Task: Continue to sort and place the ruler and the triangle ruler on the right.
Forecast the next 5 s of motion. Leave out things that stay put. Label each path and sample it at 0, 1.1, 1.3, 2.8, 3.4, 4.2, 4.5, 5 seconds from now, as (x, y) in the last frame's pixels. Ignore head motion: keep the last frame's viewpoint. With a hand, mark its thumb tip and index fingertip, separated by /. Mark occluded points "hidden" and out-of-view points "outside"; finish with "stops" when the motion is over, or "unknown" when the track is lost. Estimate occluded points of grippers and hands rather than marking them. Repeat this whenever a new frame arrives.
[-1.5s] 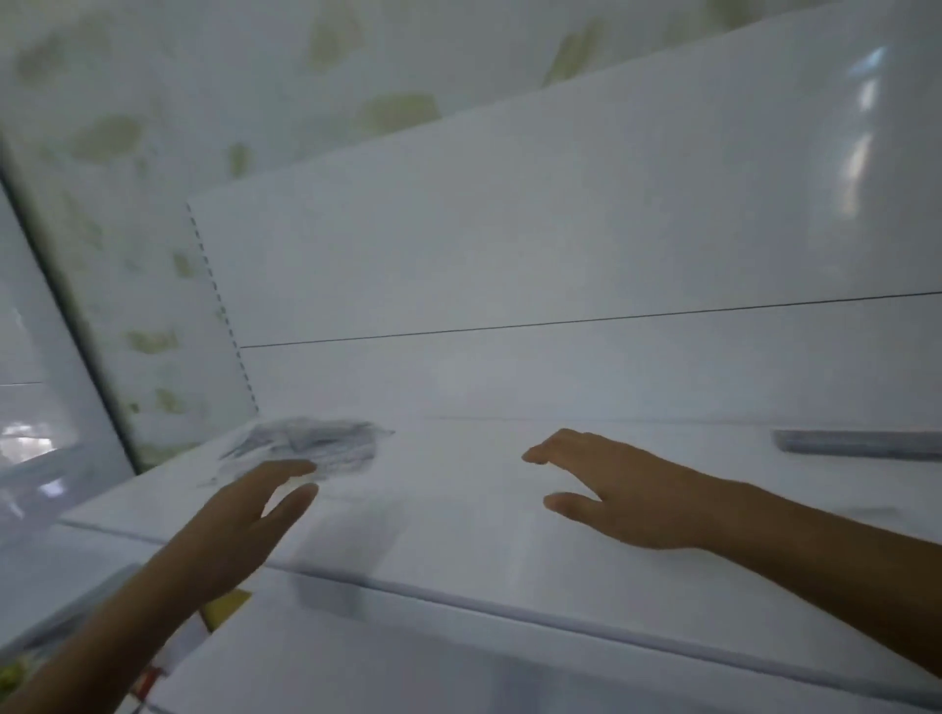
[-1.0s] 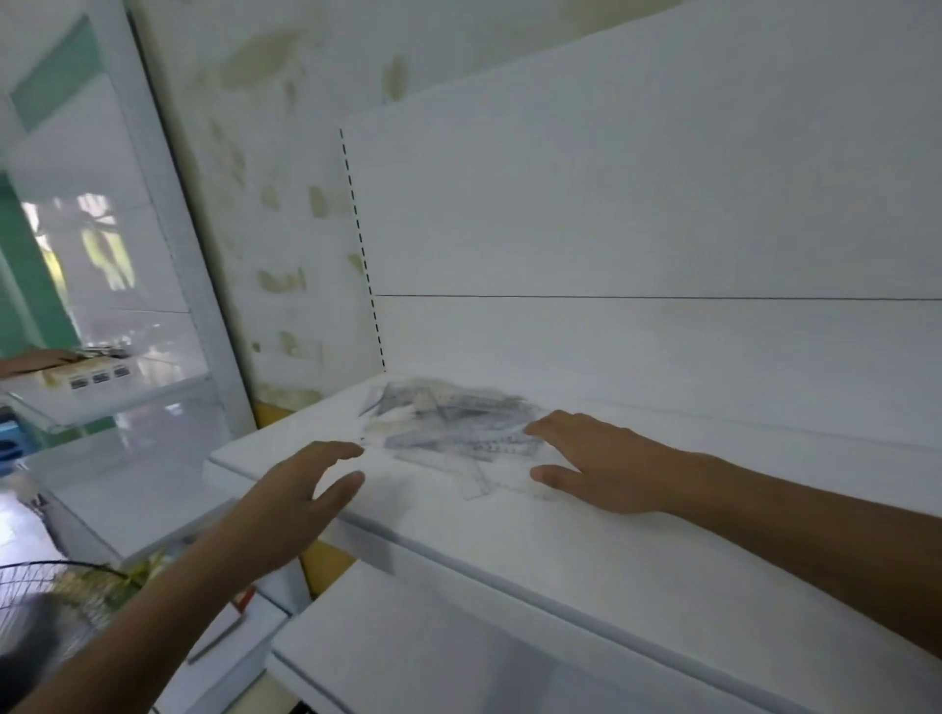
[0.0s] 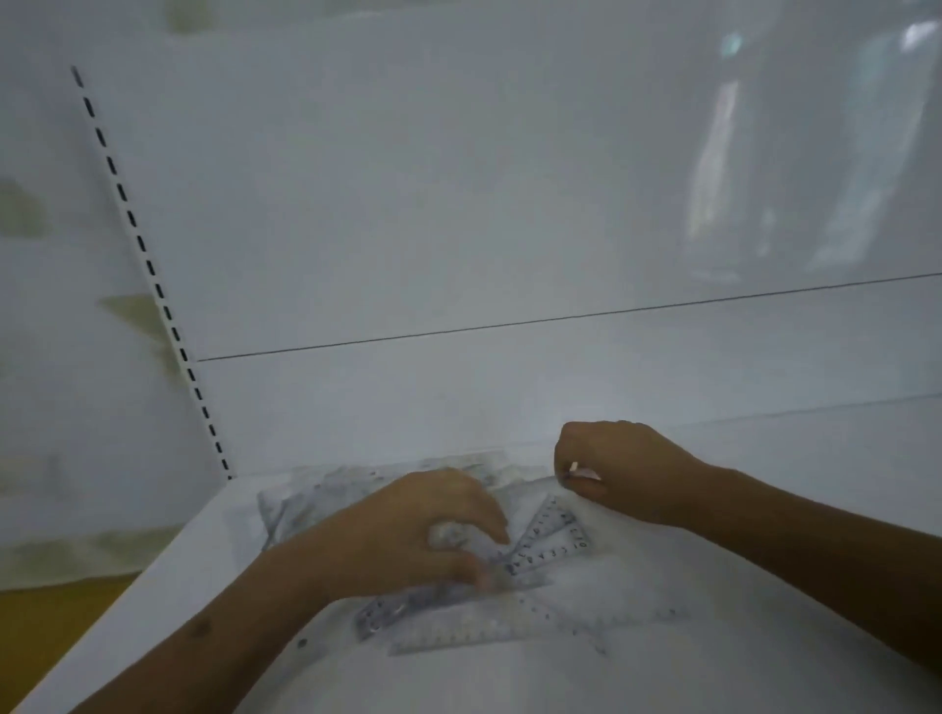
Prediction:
clear straight ruler: hidden (520, 430) (529, 449) outside outside hidden hidden hidden
clear straight ruler: (523, 480) (531, 486) (580, 480) outside outside hidden hidden hidden
left hand: (502, 564)/(514, 531) (474, 472)/(520, 459) (485, 495)/(526, 447) outside outside outside outside outside
right hand: (560, 474)/(560, 476) (603, 478)/(565, 466) (662, 472)/(608, 450) outside outside outside outside (782, 672)/(664, 568)

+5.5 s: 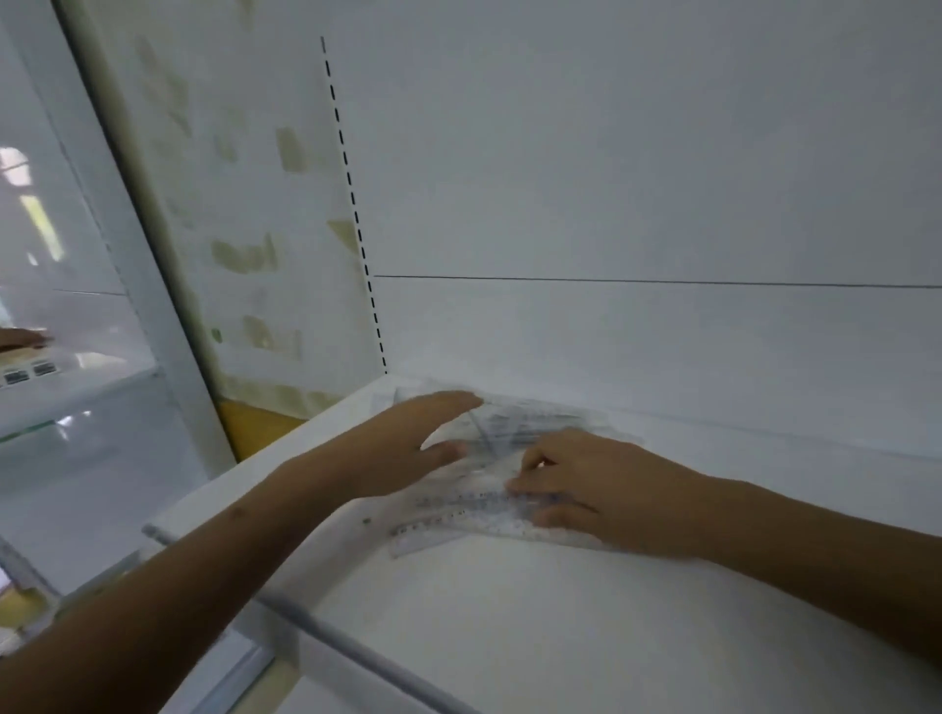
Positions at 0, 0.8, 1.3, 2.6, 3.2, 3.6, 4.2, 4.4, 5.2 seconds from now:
clear straight ruler: (478, 514) (546, 522) outside hidden outside outside outside hidden hidden
clear ruler with cutouts: hidden (545, 415) (864, 507) hidden outside stops
left hand: (468, 439)/(481, 392) (510, 426)/(557, 391) (892, 528)/outside unknown
right hand: (524, 506)/(497, 476) (655, 527)/(622, 497) unknown

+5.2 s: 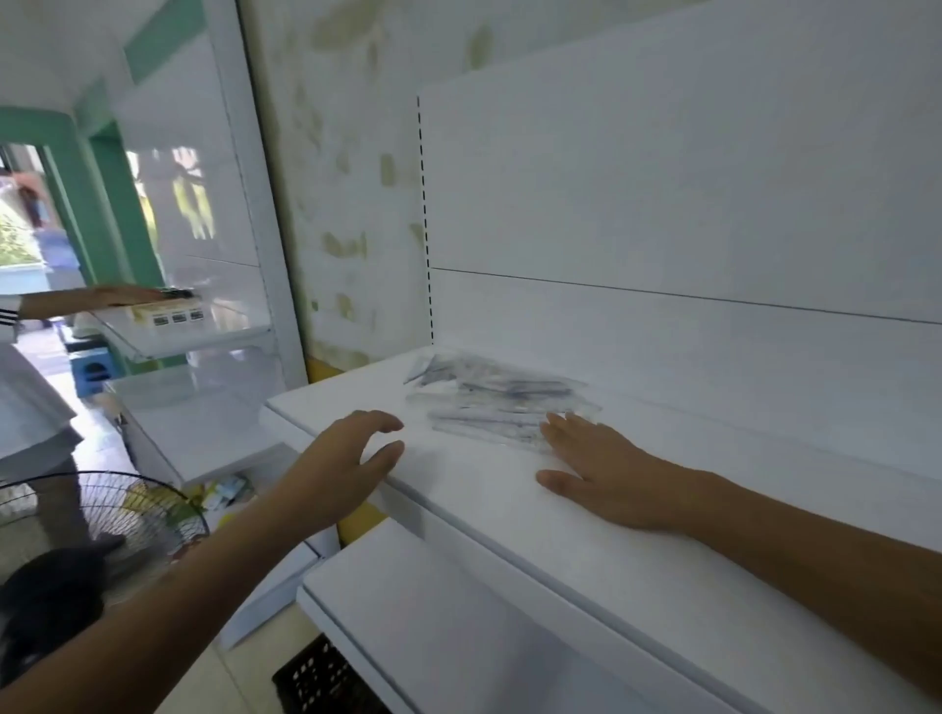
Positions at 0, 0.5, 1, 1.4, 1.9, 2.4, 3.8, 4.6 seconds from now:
clear straight ruler: hidden (473, 412) (478, 438) (467, 462) (520, 419) hidden outside outside
clear triangle ruler with faint markings: hidden hidden hidden hidden (523, 358) outside hidden hidden
left hand: (402, 441)/(406, 420) (449, 393)/(456, 405) (463, 401)/(454, 402) (434, 400)/(445, 392) (515, 348)/(551, 348) outside unknown
right hand: (543, 475)/(543, 419) (493, 422)/(502, 422) (547, 475)/(526, 460) (504, 447)/(516, 446) (575, 455)/(556, 408) unknown

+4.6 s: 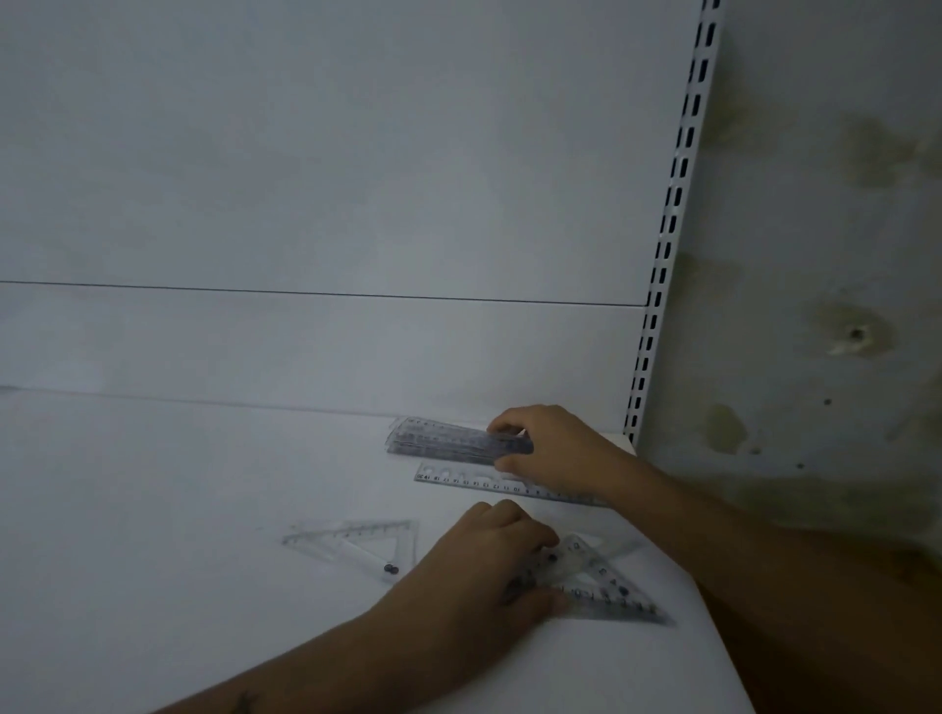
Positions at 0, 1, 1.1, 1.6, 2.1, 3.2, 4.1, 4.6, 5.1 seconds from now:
clear straight ruler: (456, 437) (486, 443) (486, 443) hidden hidden hidden hidden hidden hidden
left hand: (577, 580)/(577, 523) (434, 452)/(456, 447) (370, 433)/(393, 434) outside outside outside outside outside unknown
right hand: (493, 462)/(485, 429) (471, 408)/(470, 386) (452, 406)/(451, 384) outside outside outside outside outside outside

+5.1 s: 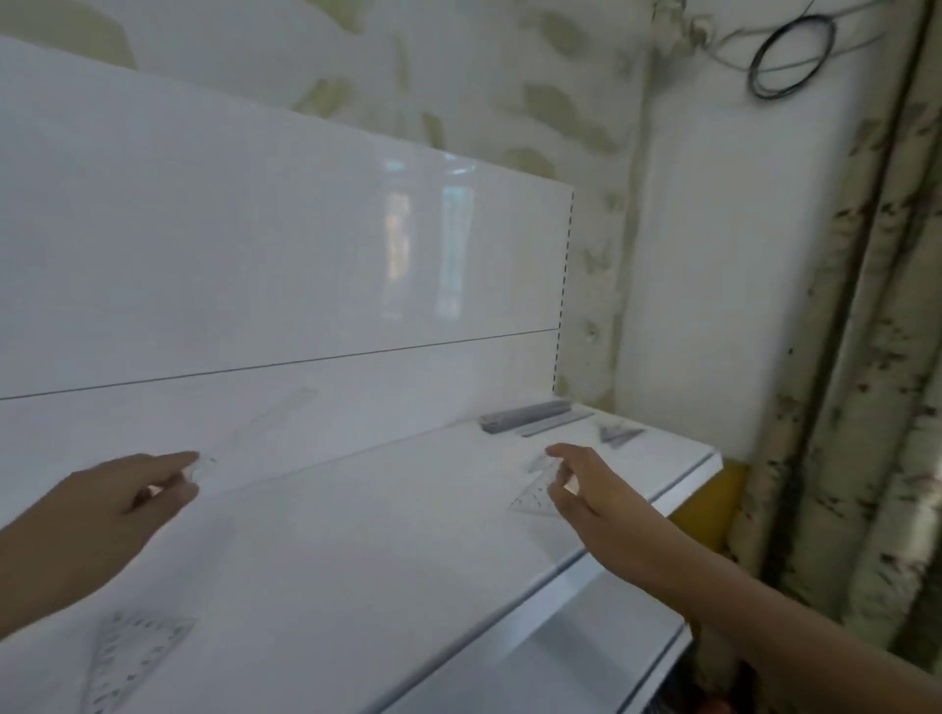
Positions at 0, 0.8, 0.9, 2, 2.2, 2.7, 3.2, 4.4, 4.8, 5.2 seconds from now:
clear straight ruler: (305, 457) (574, 393) (566, 391) (576, 392) (575, 391) (605, 384) hidden hidden hidden hidden
small clear triangle ruler: (542, 493) (665, 433) (651, 426) (610, 433) (623, 422) hidden hidden hidden hidden hidden
right hand: (547, 477)/(536, 445) (664, 441)/(649, 407) (650, 433)/(635, 404) (616, 437)/(599, 423) (644, 421)/(597, 407) (635, 421)/(576, 409) (371, 649)/(281, 612) outside (73, 581)/(72, 582) (73, 573)/(66, 578)

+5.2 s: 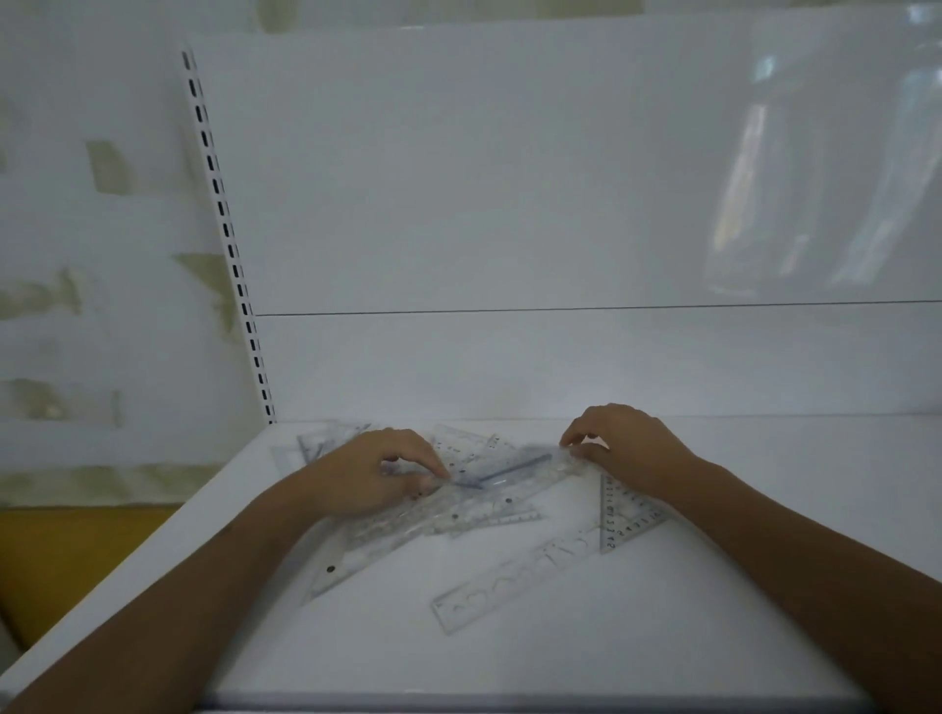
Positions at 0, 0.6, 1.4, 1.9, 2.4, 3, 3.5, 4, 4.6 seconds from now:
clear straight ruler: hidden hidden hidden hidden hidden (454, 478) (465, 401) (752, 420) outside
wide clear stencil ruler: hidden hidden hidden hidden hidden (523, 480) (545, 483) outside outside
left hand: (442, 476)/(453, 474) (439, 495)/(446, 465) (425, 477)/(437, 462) (405, 461)/(410, 448) (457, 497)/(455, 477) (406, 469)/(422, 471) (427, 465)/(437, 422) (692, 448)/(695, 431) outside
right hand: (571, 443)/(563, 445) (526, 491)/(500, 480) (526, 485)/(499, 470) (569, 465)/(553, 466) (589, 464)/(566, 451) (577, 453)/(554, 459) (610, 463)/(587, 459) outside outside

